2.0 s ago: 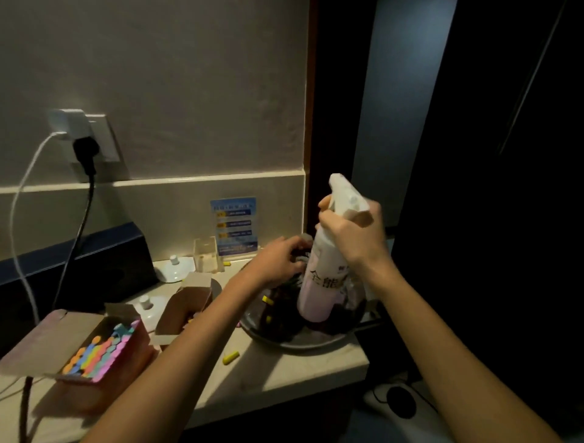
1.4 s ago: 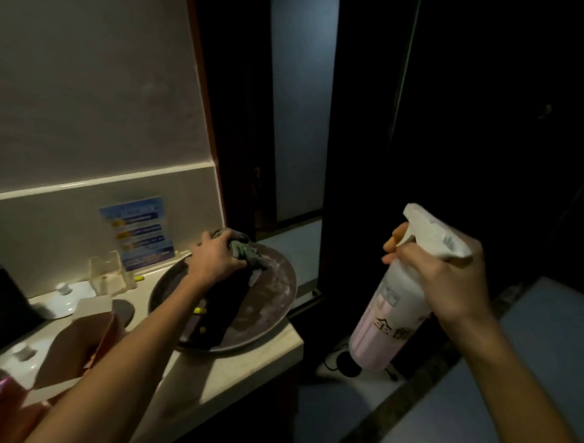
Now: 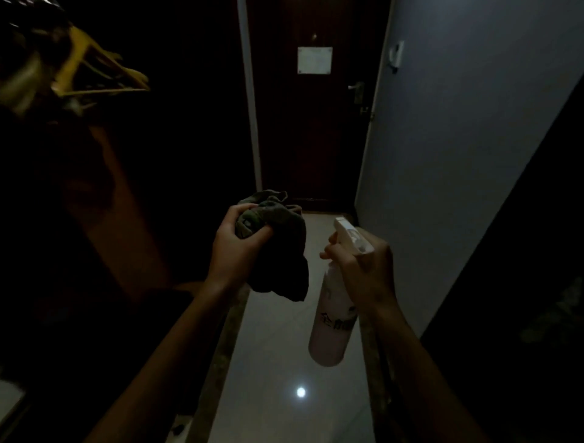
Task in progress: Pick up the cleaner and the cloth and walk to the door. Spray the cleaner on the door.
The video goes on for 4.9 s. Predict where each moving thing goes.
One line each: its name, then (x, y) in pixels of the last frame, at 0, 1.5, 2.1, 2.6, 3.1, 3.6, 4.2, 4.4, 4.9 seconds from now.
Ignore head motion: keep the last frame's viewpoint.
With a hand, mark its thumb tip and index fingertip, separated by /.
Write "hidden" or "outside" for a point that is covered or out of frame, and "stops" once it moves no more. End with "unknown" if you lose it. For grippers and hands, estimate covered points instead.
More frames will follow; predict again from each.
white spray bottle of pink cleaner: (339, 297) (306, 84) (290, 57) (282, 42) (281, 45) stops
crumpled gray-green cloth: (274, 239) (275, 74) (267, 45) (262, 35) (263, 36) stops
left hand: (275, 221)/(261, 203) (273, 68)/(269, 64) (266, 39)/(264, 33) (261, 33)/(259, 26) (264, 32)/(260, 27) stops
right hand: (332, 244)/(332, 248) (303, 69)/(303, 71) (288, 39)/(287, 43) (281, 25)/(281, 28) (280, 27)/(280, 30) (282, 25)/(281, 29) (282, 27)/(282, 30) stops

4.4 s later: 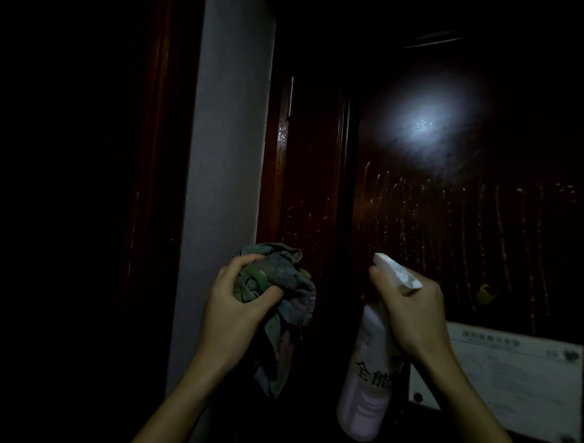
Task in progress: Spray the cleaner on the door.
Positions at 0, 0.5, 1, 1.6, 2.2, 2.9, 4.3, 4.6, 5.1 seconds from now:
white spray bottle of pink cleaner: (374, 349) (376, 355) (368, 353) (367, 365) (364, 366) (345, 363) (360, 383) (360, 381) (369, 392)
crumpled gray-green cloth: (277, 306) (275, 312) (265, 312) (264, 317) (262, 324) (265, 330) (265, 347) (262, 349) (270, 358)
left hand: (279, 290)/(268, 262) (276, 295)/(263, 267) (267, 296)/(256, 267) (266, 301)/(253, 273) (265, 308)/(254, 279) (268, 312)/(259, 284) (266, 328)/(256, 303) (261, 329)/(254, 306) (276, 339)/(261, 308)
right hand: (373, 268)/(370, 279) (377, 276)/(371, 270) (373, 279)/(371, 285) (370, 287)/(363, 281) (370, 292)/(367, 299) (352, 294)/(351, 299) (358, 307)/(360, 312) (363, 302)/(366, 311) (367, 310)/(368, 323)

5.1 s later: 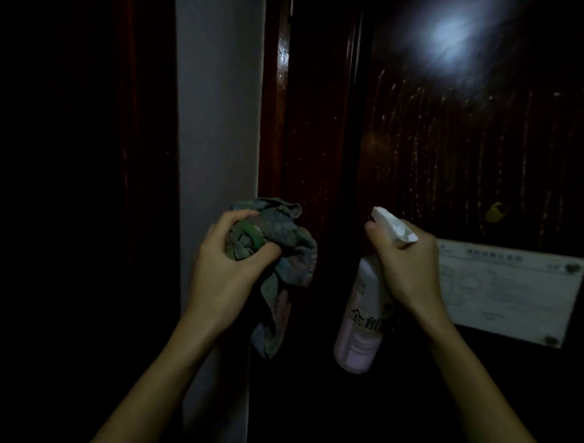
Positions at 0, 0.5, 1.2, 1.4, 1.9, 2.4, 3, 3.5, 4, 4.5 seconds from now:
white spray bottle of pink cleaner: (370, 294) (363, 320) (361, 328) (367, 333) (374, 350) (376, 367) (365, 384) (357, 375) (356, 394) (358, 412)
crumpled gray-green cloth: (275, 261) (278, 279) (267, 283) (264, 285) (262, 289) (260, 302) (264, 311) (254, 317) (250, 325) (248, 329)
left hand: (279, 243)/(263, 217) (290, 269)/(274, 232) (269, 266)/(258, 235) (264, 265)/(256, 235) (265, 268)/(258, 242) (261, 279)/(254, 255) (264, 289)/(258, 265) (254, 296)/(247, 272) (250, 305)/(244, 281) (248, 309)/(240, 286)
right hand: (372, 221)/(373, 235) (363, 245)/(367, 260) (363, 253)/(371, 279) (368, 255)/(372, 275) (371, 273)/(375, 288) (368, 289)/(377, 316) (359, 309)/(358, 321) (357, 307)/(361, 325) (355, 322)/(357, 339) (349, 334)/(349, 345)

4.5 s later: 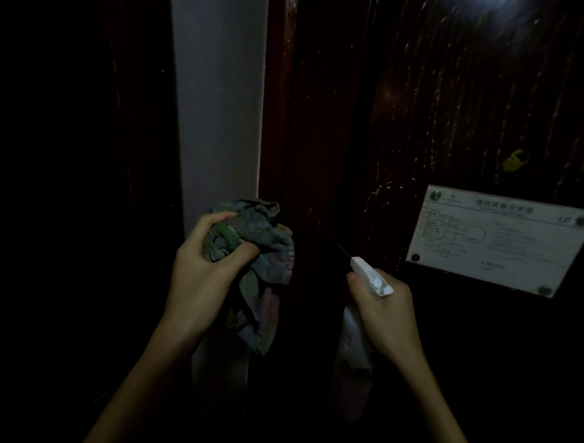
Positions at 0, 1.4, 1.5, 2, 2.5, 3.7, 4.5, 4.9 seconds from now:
white spray bottle of pink cleaner: (356, 341) (362, 344) (361, 338) (363, 328) (366, 264) outside outside outside
crumpled gray-green cloth: (254, 261) (274, 262) (276, 261) (271, 233) (279, 186) outside outside outside
left hand: (254, 242)/(246, 219) (274, 246)/(267, 224) (275, 245)/(268, 222) (273, 216)/(267, 192) (282, 169)/(272, 136) outside outside outside
right hand: (352, 273)/(351, 284) (362, 284)/(365, 304) (362, 281)/(365, 300) (365, 271)/(361, 282) (385, 181)/(391, 195) unknown

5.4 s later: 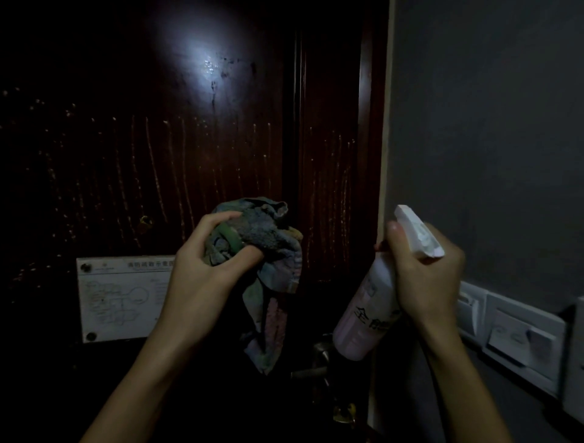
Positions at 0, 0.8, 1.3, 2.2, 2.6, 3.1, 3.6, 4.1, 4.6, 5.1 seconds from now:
white spray bottle of pink cleaner: (377, 289) (395, 298) (398, 293) (395, 337) (402, 378) (402, 414) (394, 411) (396, 390) (394, 401) (370, 439)
crumpled gray-green cloth: (260, 268) (268, 272) (265, 272) (263, 286) (271, 309) (275, 327) (269, 332) (274, 318) (269, 319) (245, 353)
left hand: (257, 245)/(251, 215) (265, 246)/(258, 215) (264, 249)/(257, 217) (261, 262)/(252, 230) (270, 284)/(264, 255) (276, 302)/(269, 274) (268, 305)/(262, 279) (273, 296)/(264, 267) (268, 296)/(259, 265) (242, 327)/(230, 298)
right hand: (393, 221)/(388, 238) (411, 223)/(404, 240) (409, 223)/(413, 251) (401, 259)/(409, 292) (398, 297)/(410, 329) (395, 331)/(407, 361) (401, 338)/(406, 367) (402, 316)/(407, 344) (393, 316)/(399, 342) (366, 348)/(372, 377)

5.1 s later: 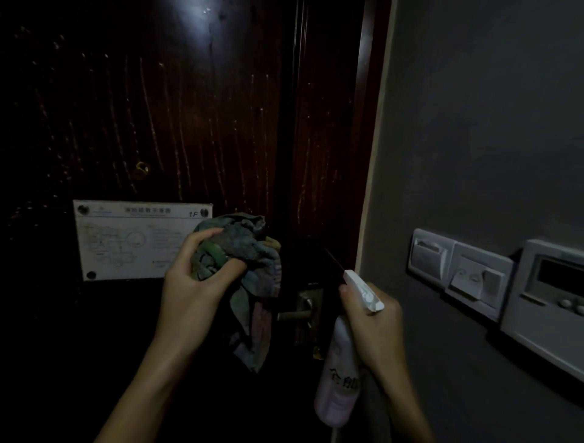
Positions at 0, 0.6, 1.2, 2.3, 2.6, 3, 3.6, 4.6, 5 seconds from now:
white spray bottle of pink cleaner: (345, 353) (330, 359) (331, 284) (342, 225) (361, 241) (373, 251) (358, 256) (359, 265) (369, 290)
crumpled gray-green cloth: (243, 278) (241, 277) (238, 225) (250, 181) (260, 192) (256, 206) (249, 213) (255, 224) (254, 245)
left hand: (240, 256)/(230, 231) (238, 261)/(229, 236) (240, 209)/(233, 185) (250, 162)/(246, 136) (261, 172)/(255, 143) (257, 180)/(249, 149) (248, 193)/(242, 165) (255, 205)/(251, 182) (253, 224)/(249, 197)
right hand: (347, 284)/(350, 307) (338, 294)/(344, 322) (342, 228)/(341, 242) (358, 165)/(356, 182) (377, 175)/(376, 198) (386, 178)/(387, 205) (368, 191)/(370, 215) (367, 208)/(371, 231) (374, 224)/(378, 249)

